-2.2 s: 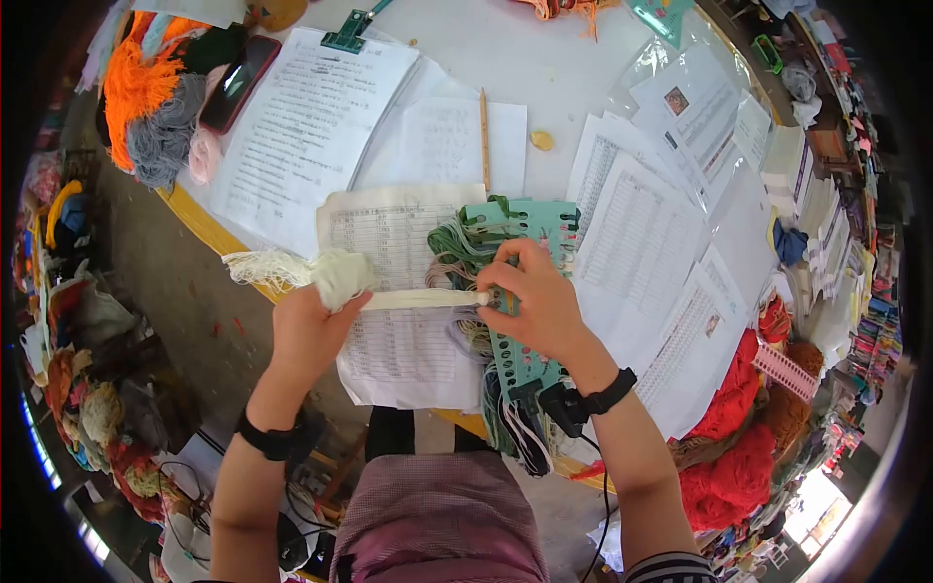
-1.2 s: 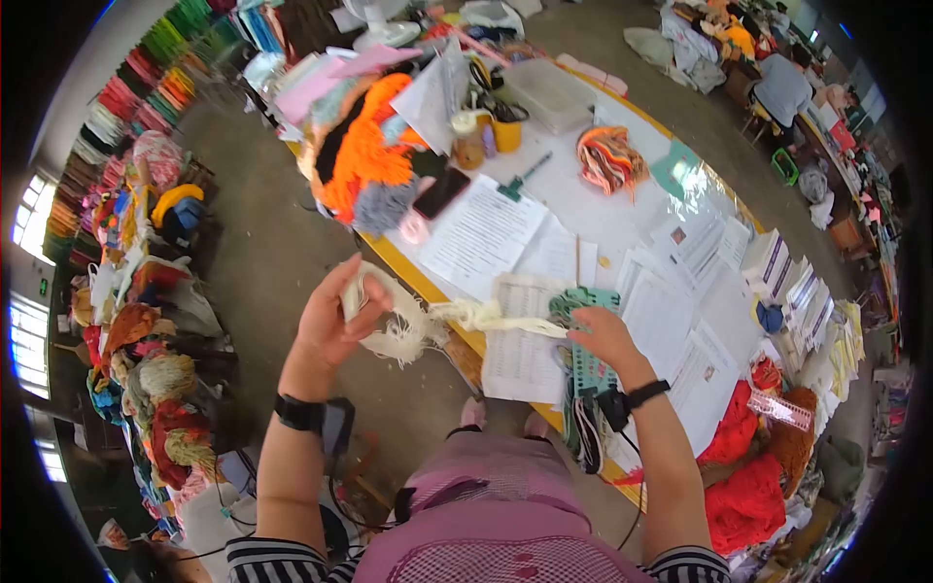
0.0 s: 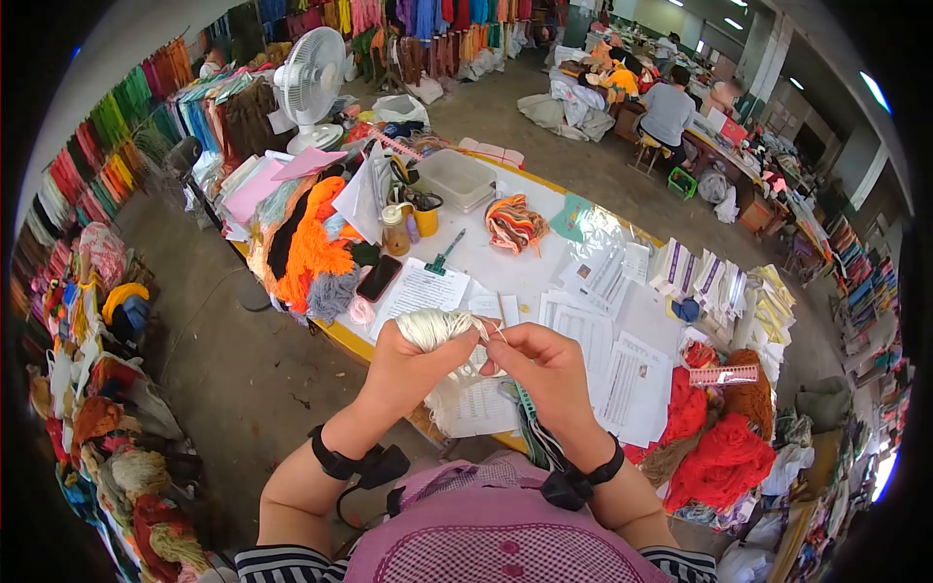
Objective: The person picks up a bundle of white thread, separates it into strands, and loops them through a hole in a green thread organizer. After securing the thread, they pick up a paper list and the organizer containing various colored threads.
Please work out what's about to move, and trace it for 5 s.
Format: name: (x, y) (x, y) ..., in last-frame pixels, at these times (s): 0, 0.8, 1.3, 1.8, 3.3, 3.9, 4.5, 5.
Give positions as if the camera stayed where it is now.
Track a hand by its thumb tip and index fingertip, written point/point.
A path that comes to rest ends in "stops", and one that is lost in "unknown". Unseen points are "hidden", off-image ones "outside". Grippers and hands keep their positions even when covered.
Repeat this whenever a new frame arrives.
white thread bundle: (443, 341) (445, 343) (451, 352) (456, 358) (468, 347) (462, 351) (462, 361) (463, 364)
left hand: (469, 339)/(484, 325) (457, 328)/(474, 318) (452, 306)/(478, 312) (464, 323)/(486, 320) (469, 363)/(505, 329) (477, 358)/(500, 332) (466, 383)/(496, 336) (467, 360)/(478, 346)
right hand: (494, 351)/(486, 346) (484, 352)/(474, 346) (518, 326)/(500, 322) (492, 362)/(484, 353) (490, 362)/(482, 355) (490, 367)/(485, 359) (490, 373)/(480, 374) (499, 367)/(485, 354)

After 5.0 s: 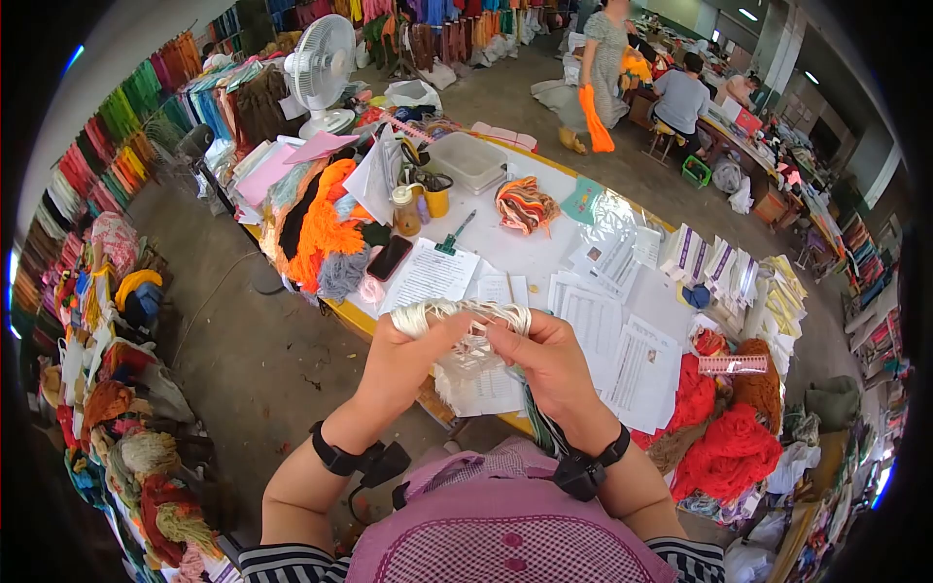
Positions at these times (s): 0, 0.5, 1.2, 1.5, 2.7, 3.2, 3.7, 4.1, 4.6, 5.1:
left hand: (463, 325)/(475, 312) (469, 311)/(478, 299) (440, 284)/(474, 290) (460, 311)/(471, 303) (470, 325)/(473, 315) (472, 321)/(478, 305) (470, 313)/(471, 307) (459, 303)/(464, 297) (452, 300)/(471, 304) (439, 276)/(478, 293)
right hand: (495, 333)/(482, 321) (507, 317)/(494, 306) (485, 321)/(470, 314) (491, 327)/(484, 316) (492, 325)/(484, 315) (492, 325)/(486, 315) (487, 321)/(479, 309) (505, 308)/(494, 302) (482, 331)/(472, 320) (504, 310)/(490, 301)

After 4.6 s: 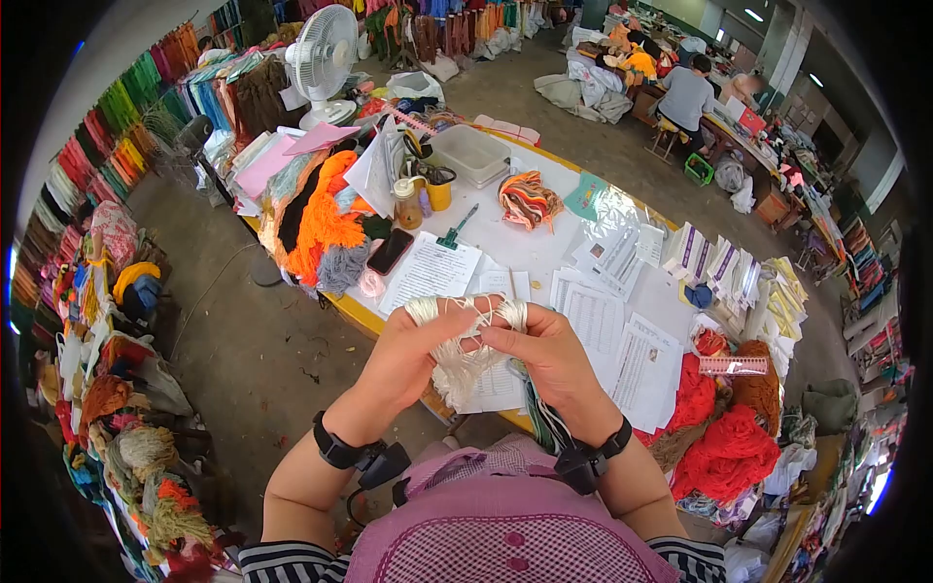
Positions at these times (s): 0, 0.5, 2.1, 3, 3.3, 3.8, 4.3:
white thread bundle: (459, 343) (457, 350) (372, 326) (232, 356) (325, 294) (418, 304) (382, 311)
separated length of white thread: hidden hidden hidden (718, 306) (669, 251) (474, 229) (389, 244)
left hand: (460, 302)/(480, 306) (446, 277)/(486, 295) (258, 236)/(256, 256) (184, 264)/(209, 270) (312, 191)/(400, 214) (398, 252)/(429, 287) (366, 265)/(359, 230)
right hand: (490, 335)/(480, 322) (514, 313)/(498, 303) (596, 283)/(587, 278) (798, 251)/(789, 238) (616, 254)/(604, 201) (416, 250)/(412, 241) (381, 274)/(351, 271)

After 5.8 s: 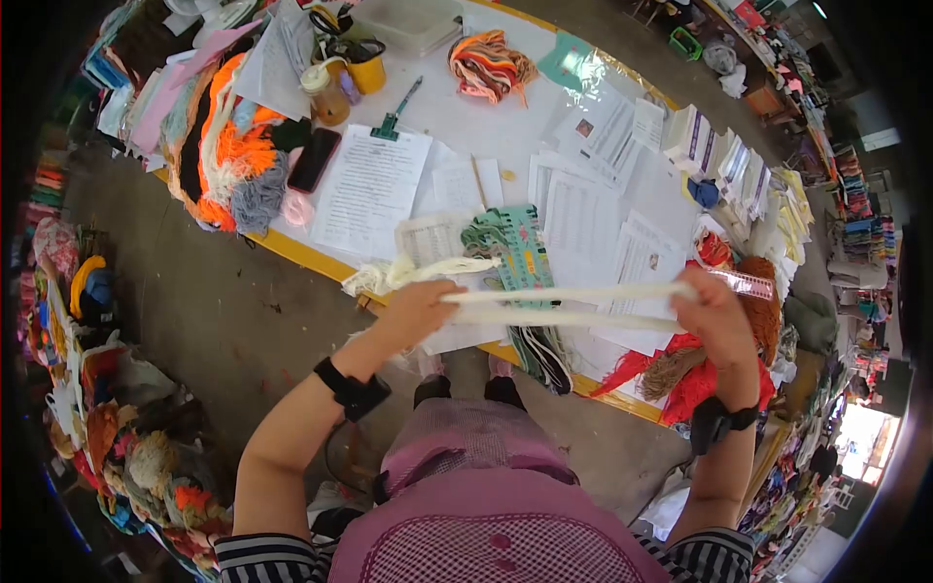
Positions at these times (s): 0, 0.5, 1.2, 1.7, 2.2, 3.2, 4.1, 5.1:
separated length of white thread: (569, 303) (618, 266) (612, 264) (598, 267) (592, 266) (586, 267) (444, 277) (456, 269)
left hand: (458, 307)/(462, 293) (459, 243)/(448, 246) (518, 260)/(510, 264) (524, 264)/(518, 259) (520, 260)/(524, 256) (516, 263)/(525, 255) (377, 272)/(382, 264) (511, 268)/(507, 265)
right hand: (666, 309)/(666, 305) (768, 277)/(763, 280) (563, 260)/(569, 255) (531, 250)/(533, 254) (531, 265)/(534, 254) (526, 259)/(531, 251) (527, 271)/(522, 247) (534, 268)/(535, 261)

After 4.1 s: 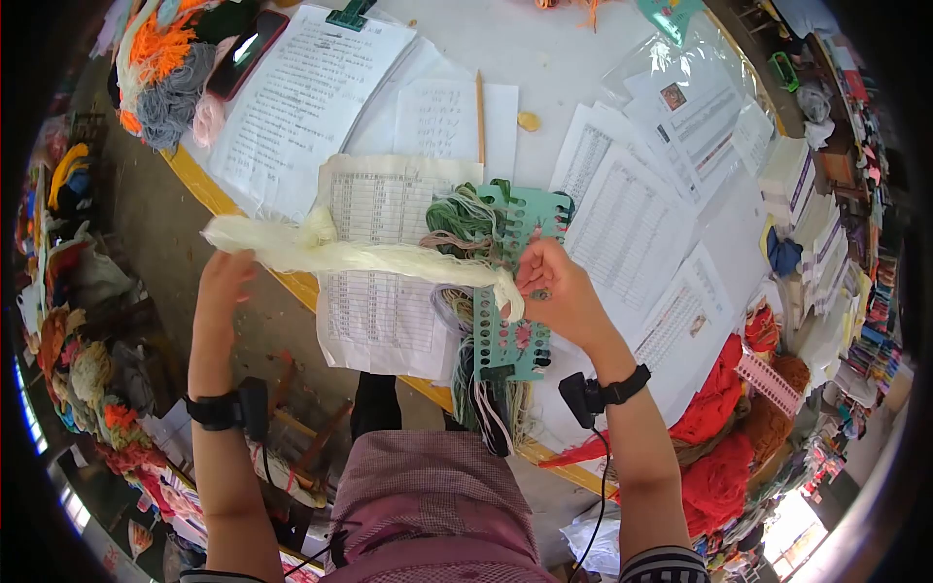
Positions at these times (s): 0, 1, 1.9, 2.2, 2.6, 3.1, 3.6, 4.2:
separated length of white thread: (379, 259) (390, 262) (414, 270) (412, 261) (382, 230) (389, 246) (377, 266) (317, 246)
green thread organizer with colored threads: (519, 284) (529, 281) (531, 287) (530, 290) (529, 293) (520, 300) (531, 336) (390, 344)
small dark green binder clip: (496, 375) (496, 375) (496, 375) (496, 375) (496, 375) (496, 375) (495, 406) (534, 344)
left hand: (243, 256)/(257, 239) (483, 286)/(478, 279) (415, 274)/(406, 267) (401, 241)/(393, 236) (467, 279)/(463, 269) (490, 351)/(462, 329) (513, 362)/(516, 343) (365, 332)/(379, 300)
right hand: (506, 303)/(513, 257) (521, 301)/(526, 291) (497, 296)/(502, 279) (496, 301)/(504, 274) (496, 305)/(504, 276) (531, 346)/(541, 342) (514, 417)/(498, 410) (526, 373)/(527, 375)

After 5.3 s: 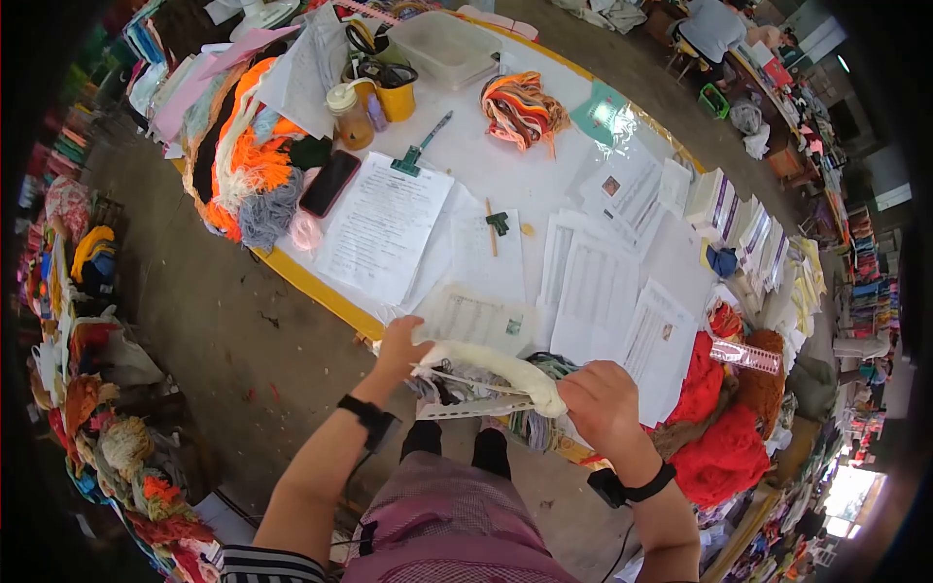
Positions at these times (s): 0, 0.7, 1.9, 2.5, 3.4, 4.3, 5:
separated length of white thread: (496, 364) (630, 411) (717, 462) (680, 353) (593, 200) (780, 447) (772, 426)
green thread organizer with colored threads: (488, 405) (605, 431) (808, 426) (660, 425) outside (878, 336) (855, 335)
second green thread organizer with colored threads: hidden (598, 452) (811, 332) (852, 400) (871, 452) hidden (861, 194)
printed paper list: (474, 324) (561, 358) (495, 333) (519, 362) stops
left hand: (430, 339)/(421, 320) (497, 337)/(502, 331) (461, 305)/(448, 299) (633, 391)/(650, 394) outside (902, 276)/(885, 252) (814, 365)/(808, 340)
right hand: (569, 401)/(565, 390) (673, 440)/(683, 430) (789, 490)/(808, 477) (700, 472)/(718, 456) (858, 470)/(860, 471) (870, 406)/(877, 362) (861, 368)/(852, 359)

